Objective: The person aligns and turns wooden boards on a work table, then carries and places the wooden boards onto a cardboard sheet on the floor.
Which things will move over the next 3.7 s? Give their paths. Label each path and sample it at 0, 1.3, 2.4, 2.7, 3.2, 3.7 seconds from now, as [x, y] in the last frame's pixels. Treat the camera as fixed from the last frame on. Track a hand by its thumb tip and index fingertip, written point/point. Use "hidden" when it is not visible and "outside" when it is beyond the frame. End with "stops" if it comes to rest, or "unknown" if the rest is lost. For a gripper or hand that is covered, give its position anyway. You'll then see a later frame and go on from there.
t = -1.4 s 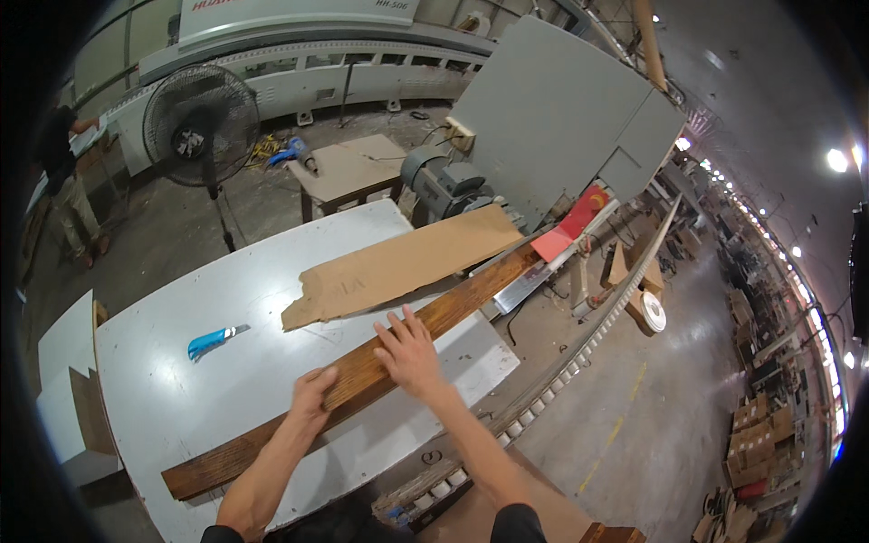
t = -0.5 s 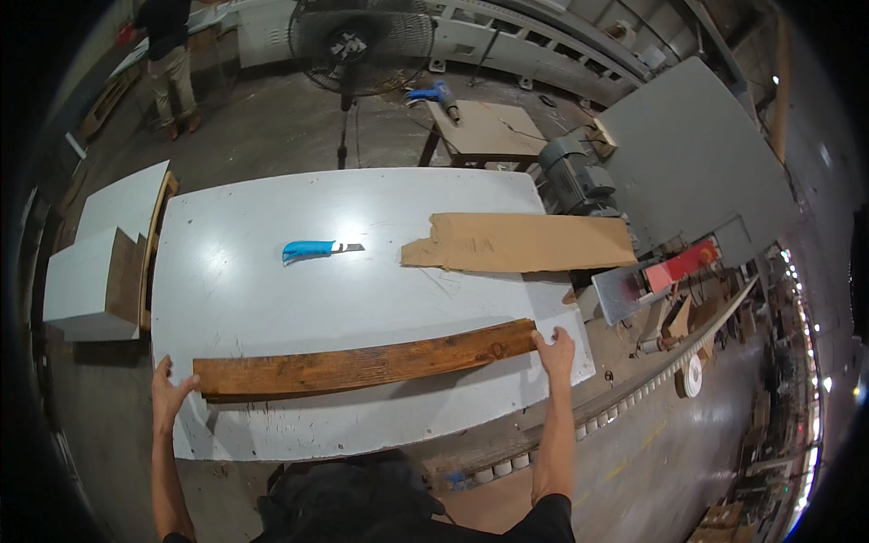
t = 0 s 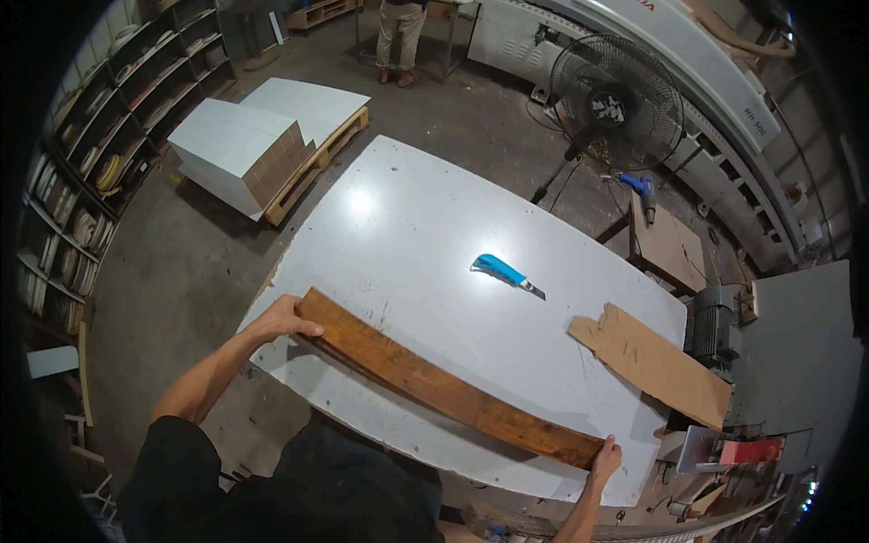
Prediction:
stack of brown wooden boards: [445, 394] [346, 343] [317, 494] outside outside outside
left hand: [318, 332]/[311, 317] [254, 298]/[260, 251] [290, 340]/[368, 310] [400, 518]/[476, 509] outside outside
right hand: [612, 435]/[605, 445] [575, 451]/[572, 427] outside outside outside outside

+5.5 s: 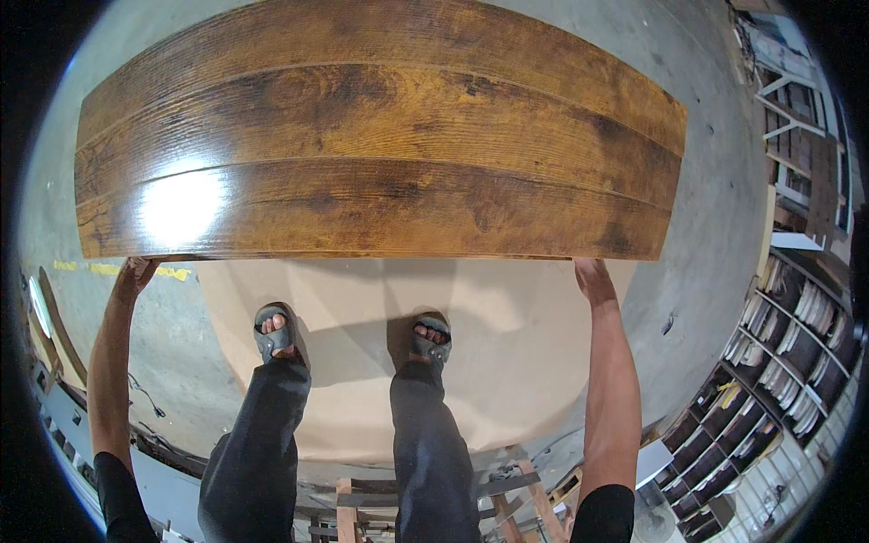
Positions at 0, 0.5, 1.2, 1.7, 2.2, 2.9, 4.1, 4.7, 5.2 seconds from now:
stack of brown wooden boards: [380, 209] [316, 221] [294, 223] [286, 223] [276, 232] [292, 281] hidden hidden hidden
left hand: [141, 253]/[158, 232] [164, 239]/[175, 222] [165, 240]/[175, 228] [159, 235]/[170, 226] [171, 234]/[182, 226] [204, 442]/[204, 435] outside outside outside
right hand: [575, 259]/[568, 236] [595, 254]/[576, 250] [627, 256]/[615, 248] [599, 245]/[600, 232] [591, 257]/[601, 233] [585, 368]/[582, 354] outside outside outside

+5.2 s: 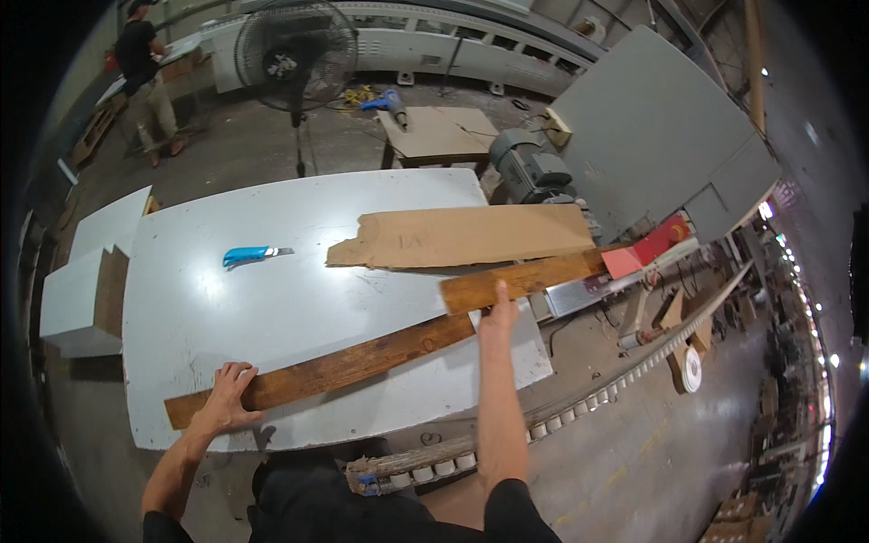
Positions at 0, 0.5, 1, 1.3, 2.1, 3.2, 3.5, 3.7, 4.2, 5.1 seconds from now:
long brown wooden board: [339, 368] [299, 403] [299, 403] hidden hidden hidden hidden hidden hidden hidden
long brown wooden board: [543, 276] [393, 333] [300, 379] [306, 389] [314, 377] [298, 364] [298, 364] [299, 361] [296, 355] [298, 363]
left hand: [261, 411]/[256, 367] [254, 358]/[255, 354] [156, 406]/[151, 397] [159, 395]/[155, 377] [199, 407]/[176, 385] [159, 388]/[157, 355] [160, 383]/[152, 353] [153, 375]/[153, 375] [149, 358]/[151, 365] [139, 379]/[135, 374]
right hand: [503, 280]/[504, 278] [369, 333]/[376, 334] [395, 349]/[375, 343] [382, 376]/[372, 374] [460, 333]/[476, 324] [415, 344]/[436, 321] [434, 335]/[449, 325] [429, 333]/[442, 323] [426, 327]/[436, 318] [517, 302]/[504, 302]

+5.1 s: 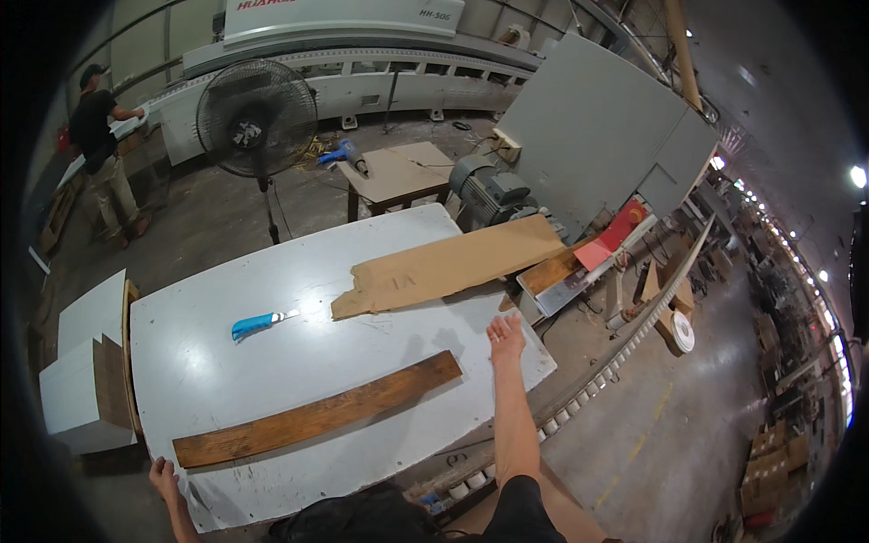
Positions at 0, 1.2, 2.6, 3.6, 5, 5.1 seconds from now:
long brown wooden board: [550, 271] [468, 328] [312, 420] [325, 415] stops
left hand: [168, 460]/[162, 455] [360, 380]/[365, 380] [166, 443]/[159, 436] [183, 447]/[183, 450] [156, 427]/[149, 428] [158, 426]/[151, 422]
right hand: [516, 312]/[503, 316] [454, 332]/[457, 327] [373, 417]/[375, 425] [441, 358]/[454, 350] [498, 331]/[493, 331] [519, 319]/[509, 321]

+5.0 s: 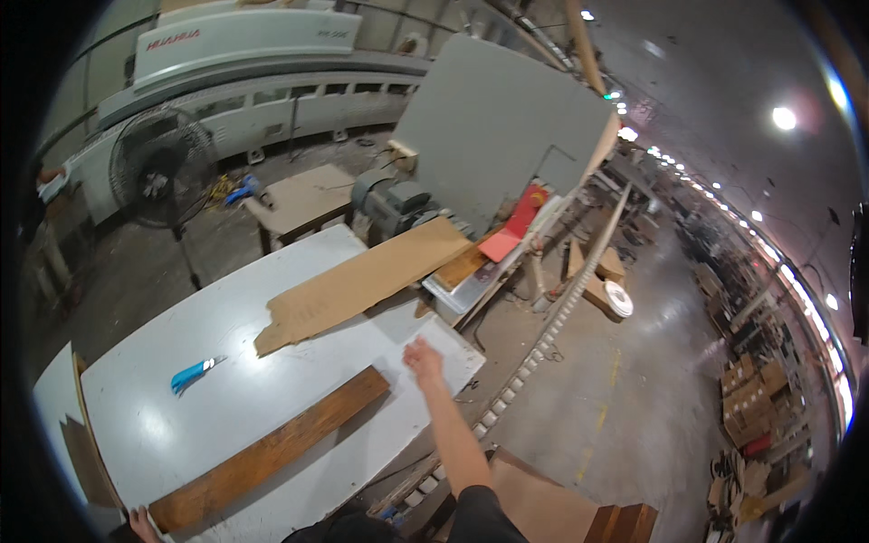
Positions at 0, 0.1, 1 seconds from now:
long brown wooden board: [278, 448] [279, 448] [254, 465]
long brown wooden board: [459, 267] [459, 267] [402, 330]
left hand: [135, 499]/[131, 501] [137, 497]/[130, 495] [316, 392]/[320, 394]
right hand: [419, 337]/[414, 338] [436, 322]/[427, 326] [345, 388]/[352, 380]

